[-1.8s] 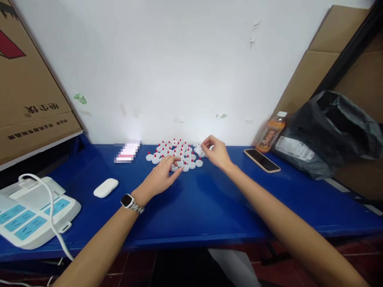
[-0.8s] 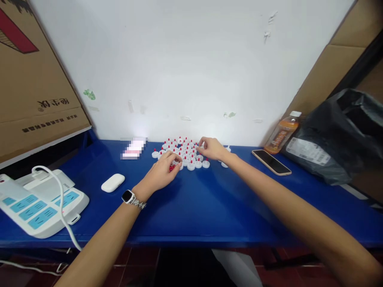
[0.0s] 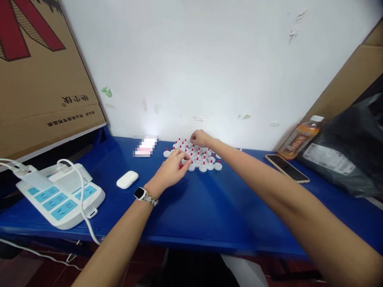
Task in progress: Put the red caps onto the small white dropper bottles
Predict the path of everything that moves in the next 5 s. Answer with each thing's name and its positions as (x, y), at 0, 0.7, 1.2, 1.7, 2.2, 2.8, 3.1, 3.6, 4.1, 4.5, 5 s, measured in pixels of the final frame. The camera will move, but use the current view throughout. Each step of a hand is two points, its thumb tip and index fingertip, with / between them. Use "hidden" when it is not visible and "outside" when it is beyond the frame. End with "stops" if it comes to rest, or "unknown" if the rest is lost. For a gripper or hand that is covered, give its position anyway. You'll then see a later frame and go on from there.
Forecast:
white dropper top: hidden (221, 152) (203, 155) (176, 152) (185, 159) (199, 165) (199, 163) (200, 163) (211, 154) (214, 150) hidden
small red cap: hidden hidden hidden hidden (190, 179) (201, 159) (203, 156) (203, 157) (216, 147) hidden hidden
left hand: (190, 161)/(191, 163) (202, 164)/(200, 164) (205, 163)/(204, 150) (179, 151)/(178, 156) (190, 160)/(187, 164) (203, 169)/(200, 171) (202, 168)/(199, 171) (202, 167)/(200, 170) (207, 167)/(206, 157) (208, 162)/(207, 154) (189, 148)/(188, 145)
right hand: (192, 141)/(191, 142) (222, 152)/(221, 150) (208, 152)/(207, 153) (182, 180)/(182, 178) (193, 179)/(192, 182) (202, 157)/(203, 160) (205, 155)/(206, 158) (204, 156)/(204, 164) (218, 148)/(220, 151) (216, 150)/(215, 149) (198, 169)/(199, 149)

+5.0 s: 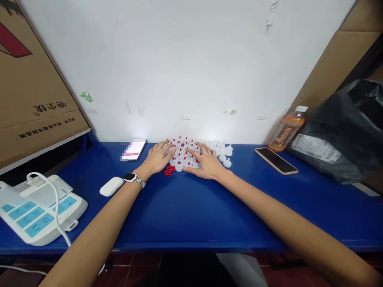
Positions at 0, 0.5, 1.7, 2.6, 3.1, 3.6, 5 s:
bunch of red-capped white dropper tops: (181, 154) (180, 153) (169, 147) (166, 145) (169, 144) stops
left hand: (175, 149)/(175, 146) (177, 154)/(177, 146) (167, 150)/(168, 142) (177, 152)/(177, 143) (191, 152)/(192, 146) (191, 157)/(192, 153) (172, 150)/(174, 151)
right hand: (184, 169)/(186, 149) (178, 166)/(182, 148) (169, 149)/(173, 139) (178, 146)/(178, 139) (198, 150)/(189, 140) (198, 154)/(194, 148) (191, 147)/(189, 144)

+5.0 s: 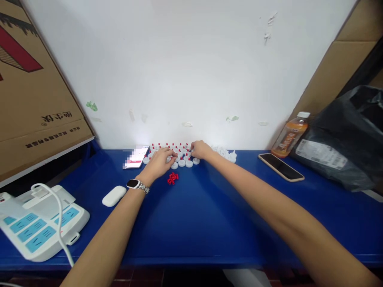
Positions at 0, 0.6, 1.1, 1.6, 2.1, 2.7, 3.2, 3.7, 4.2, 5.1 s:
bunch of uncapped white dropper tops: (224, 154) (224, 154) (224, 154) (224, 154) (224, 154) (224, 154) (224, 154) (221, 154) (224, 158) (212, 156)
left hand: (175, 157)/(177, 159) (180, 159)/(180, 158) (182, 161)/(182, 160) (181, 162)/(179, 163) (181, 162)/(181, 161) (184, 162)/(183, 162) (184, 162)/(184, 162) (194, 163)/(195, 160) (240, 175)/(223, 146) (218, 177)/(217, 165)
right hand: (193, 154)/(191, 151) (191, 156)/(194, 149) (181, 150)/(194, 142) (179, 151)/(187, 146) (191, 146)/(189, 143) (199, 151)/(198, 147) (198, 149)/(197, 151) (219, 151)/(221, 146) (225, 143)/(219, 147) (217, 168)/(216, 165)

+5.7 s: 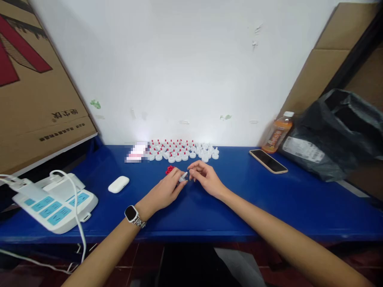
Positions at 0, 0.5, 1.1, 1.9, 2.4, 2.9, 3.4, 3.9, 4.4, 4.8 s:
pile of small red caps: (170, 170) (171, 170) (180, 170) (192, 169) stops
white dropper top: (183, 178) (165, 166) (191, 162) (188, 159) (190, 162) (192, 163) (194, 161) (184, 155) (182, 159) hidden
small red cap: hidden hidden hidden (198, 165) (198, 165) (198, 158) (195, 157) (188, 153) hidden hidden
left hand: (185, 181)/(187, 182) (170, 168)/(171, 165) (195, 164)/(195, 167) (193, 159)/(193, 161) (194, 163)/(194, 164) (197, 165)/(197, 163) (198, 165)/(198, 156) (189, 158)/(187, 153) (186, 162)/(186, 161) (186, 163)/(187, 161)
right hand: (190, 170)/(189, 170) (175, 172)/(174, 169) (196, 168)/(194, 170) (200, 166)/(200, 166) (199, 166)/(199, 167) (197, 158)/(199, 160) (197, 157)/(198, 163) (203, 152)/(201, 154) (199, 155)/(198, 156) (194, 150)/(193, 153)

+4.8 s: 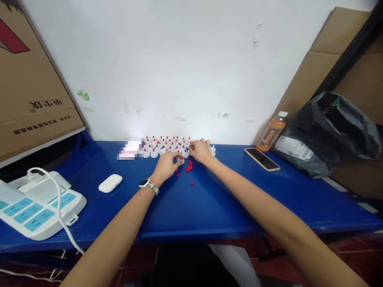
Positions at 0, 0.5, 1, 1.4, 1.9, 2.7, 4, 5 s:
white dropper top: (191, 149) (188, 157) (183, 156) (183, 153) (189, 159) (188, 158) (185, 158) (184, 157)
small red cap: (192, 184) (192, 184) (193, 176) (187, 152) (193, 155) (191, 154) (191, 154) hidden
left hand: (183, 161)/(184, 159) (190, 160)/(191, 154) (187, 158)/(186, 155) (186, 155)/(187, 156) (193, 161)/(192, 159) (194, 161)/(192, 154) (191, 162)/(191, 155) (188, 159)/(185, 163)
right hand: (192, 147)/(190, 151) (193, 153)/(191, 153) (193, 175)/(194, 177) (187, 149)/(188, 152) (192, 154)/(192, 155) (192, 152)/(196, 153) (191, 154)/(192, 155) (193, 154)/(194, 157)

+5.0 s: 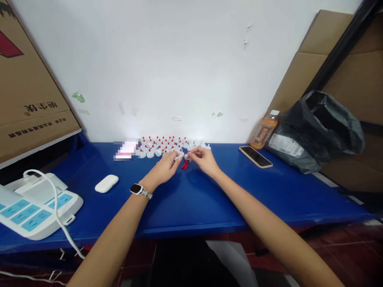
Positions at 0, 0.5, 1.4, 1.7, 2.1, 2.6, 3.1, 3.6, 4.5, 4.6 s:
left hand: (182, 159)/(180, 162) (186, 160)/(186, 162) (178, 148)/(178, 143) (179, 153)/(179, 154) (181, 155)/(180, 158) (185, 158)/(183, 161) (185, 159)/(182, 148) (179, 156)/(177, 156) (183, 160)/(181, 161) (184, 161)/(182, 162)
right hand: (187, 153)/(188, 156) (186, 152)/(187, 155) (183, 147)/(184, 149) (187, 144)/(186, 145) (184, 148)/(183, 147) (194, 149)/(195, 147) (191, 147)/(190, 148) (186, 159)/(187, 160) (186, 153)/(187, 155) (185, 153)/(186, 155)

